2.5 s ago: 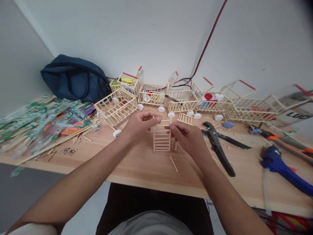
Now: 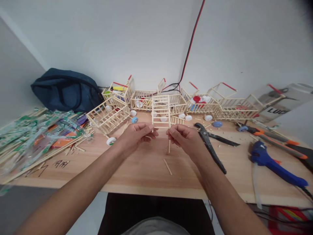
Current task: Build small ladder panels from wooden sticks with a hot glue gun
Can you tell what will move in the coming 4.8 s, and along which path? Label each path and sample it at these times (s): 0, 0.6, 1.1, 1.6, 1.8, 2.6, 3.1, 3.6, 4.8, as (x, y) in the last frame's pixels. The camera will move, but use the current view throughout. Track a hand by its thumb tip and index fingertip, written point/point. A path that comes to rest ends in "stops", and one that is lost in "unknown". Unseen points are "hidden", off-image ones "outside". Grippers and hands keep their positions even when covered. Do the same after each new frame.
wooden ladder panel: (161, 112) (159, 113) (159, 111) (159, 111) (161, 111) (157, 114) (156, 114) (155, 121) (153, 139)
left hand: (155, 125)/(155, 131) (154, 127)/(156, 131) (154, 129)/(154, 132) (154, 129)/(152, 132) (155, 126)/(154, 131) (156, 131)/(155, 135) (155, 130)/(154, 134) (151, 127)/(151, 131) (143, 120)/(137, 132)
right hand: (169, 129)/(168, 136) (168, 128)/(166, 135) (167, 128)/(166, 134) (167, 129)/(166, 134) (167, 128)/(166, 133) (164, 131)/(162, 134) (165, 130)/(162, 135) (163, 136)/(166, 142) (176, 126)/(169, 126)

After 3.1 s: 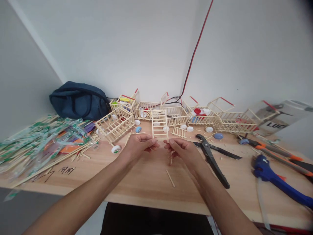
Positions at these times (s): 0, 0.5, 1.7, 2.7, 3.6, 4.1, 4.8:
wooden ladder panel: (159, 125) (158, 131) (156, 148) stops
short wooden stick: (171, 178) (171, 178) (171, 178) (171, 178) (143, 161) (130, 152) hidden
thin wooden stick: (172, 158) (172, 158) (172, 158) (172, 158) (174, 139) (146, 149) (144, 162)
left hand: (158, 139)/(157, 143) (155, 137)/(154, 141) (148, 130)/(141, 142) (146, 146)/(148, 151) (172, 173)/(172, 176) (127, 152)/(132, 154) (140, 157)/(142, 161)
right hand: (169, 141)/(165, 144) (167, 146)/(169, 152) (179, 137)/(172, 136) (176, 147)/(170, 145) (183, 144)/(184, 146) (154, 154)/(152, 155) (153, 153)/(152, 155)

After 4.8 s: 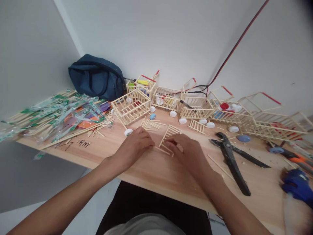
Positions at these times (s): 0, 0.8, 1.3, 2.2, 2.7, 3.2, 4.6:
thin wooden stick: (163, 150) (164, 151) (161, 150) (159, 148) (160, 148) (159, 144) (180, 163)
left hand: (154, 144)/(155, 149) (158, 146)/(157, 149) (148, 144)/(156, 131) (149, 140)/(151, 141) (150, 140)/(151, 145) (152, 138)/(150, 135) (184, 157)/(181, 160)
right hand: (168, 143)/(166, 144) (175, 153)/(175, 154) (171, 154)/(171, 156) (171, 154)/(173, 157) (171, 153)/(173, 157) (171, 154)/(171, 157) (231, 163)/(234, 151)

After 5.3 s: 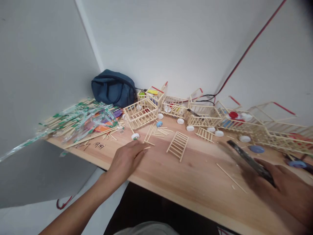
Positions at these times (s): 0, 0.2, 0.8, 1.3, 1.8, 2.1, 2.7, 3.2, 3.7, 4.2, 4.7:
black cutting pliers: (248, 161) (272, 156) (236, 157) (200, 140) (201, 143) (210, 145) (273, 153) (300, 164) (230, 146) (226, 146) (222, 149)
thin wooden stick: (145, 149) (142, 146) (168, 149) (187, 147) (182, 139) (190, 139) (241, 136) (262, 141) (209, 134) (202, 135) (202, 137)
thin wooden stick: (231, 178) (231, 178) (225, 168) (189, 145) (184, 138) (193, 139) (243, 136) (265, 142) (211, 134) (204, 136) (204, 137)
left hand: (144, 150)/(150, 146) (144, 149)/(145, 145) (174, 144)/(176, 143) (198, 142)/(198, 144) (190, 133)/(189, 136) (196, 133)/(198, 137) (209, 132)/(206, 125) (225, 136)/(222, 137) (225, 134)/(217, 141) (213, 133)/(210, 138) (218, 136)/(207, 142)
right hand: (248, 168)/(247, 162) (264, 168)/(264, 171) (225, 170)/(229, 177) (188, 151)/(191, 157) (190, 151)/(189, 158) (194, 151)/(195, 160) (240, 155)/(237, 158) (259, 159)/(253, 164) (209, 150)/(204, 154) (203, 152)/(205, 154) (203, 153)/(203, 155)

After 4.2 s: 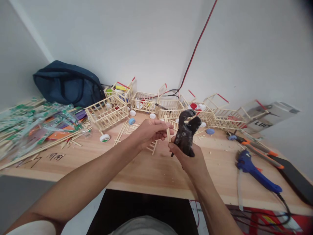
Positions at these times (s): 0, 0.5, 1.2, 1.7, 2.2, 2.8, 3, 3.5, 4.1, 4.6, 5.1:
black cutting pliers: (186, 135) (184, 138) (200, 137) (195, 134) (196, 125) (214, 120) (212, 120) (213, 122) (212, 121) (197, 121) (204, 148)
thin wooden stick: (167, 129) (167, 130) (170, 129) (180, 143) (172, 145) (188, 136) (186, 136) (188, 138) (184, 138) (173, 139) (178, 138)
thin wooden stick: (169, 129) (169, 130) (173, 129) (180, 143) (175, 145) (189, 137) (187, 137) (188, 139) (184, 139) (173, 140) (179, 139)
left hand: (175, 125)/(173, 130) (177, 128)/(171, 134) (176, 125)/(173, 132) (179, 142)/(177, 150) (188, 141)/(181, 150) (187, 151)/(185, 152) (185, 150)/(183, 155) (186, 151)/(183, 157) (185, 134)/(187, 144) (184, 136)/(179, 145) (185, 139)/(182, 148)
right hand: (169, 144)/(172, 145) (169, 145)/(171, 146) (183, 139)/(182, 141) (190, 144)/(189, 146) (181, 134)/(183, 139) (197, 126)/(199, 129) (195, 125)/(195, 128) (195, 127)/(196, 130) (191, 127)/(195, 130) (180, 128)/(182, 135) (212, 150)/(197, 161)

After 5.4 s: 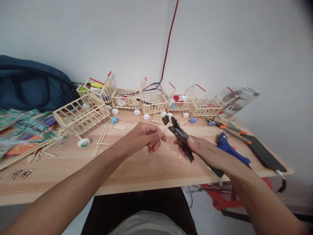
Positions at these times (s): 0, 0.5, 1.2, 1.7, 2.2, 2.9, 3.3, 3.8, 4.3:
thin wooden stick: (159, 134) (164, 132) (156, 130) (161, 138) (162, 138) (162, 139) (161, 141) (161, 143) (162, 138)
thin wooden stick: (161, 134) (166, 132) (157, 130) (163, 138) (163, 138) (163, 139) (162, 141) (163, 143) (164, 137)
left hand: (167, 135)/(165, 143) (166, 137)/(164, 144) (159, 130)/(161, 136) (166, 139)/(165, 146) (168, 138)/(166, 146) (170, 140)/(166, 147) (170, 140)/(171, 142) (171, 142)/(173, 141) (169, 140)/(172, 139)
right hand: (186, 138)/(177, 149) (185, 135)/(176, 145) (183, 143)/(176, 152) (186, 140)/(179, 153) (182, 143)/(183, 154) (180, 148)/(186, 154) (180, 147)/(188, 158) (181, 149)/(185, 157) (179, 147)/(186, 155)

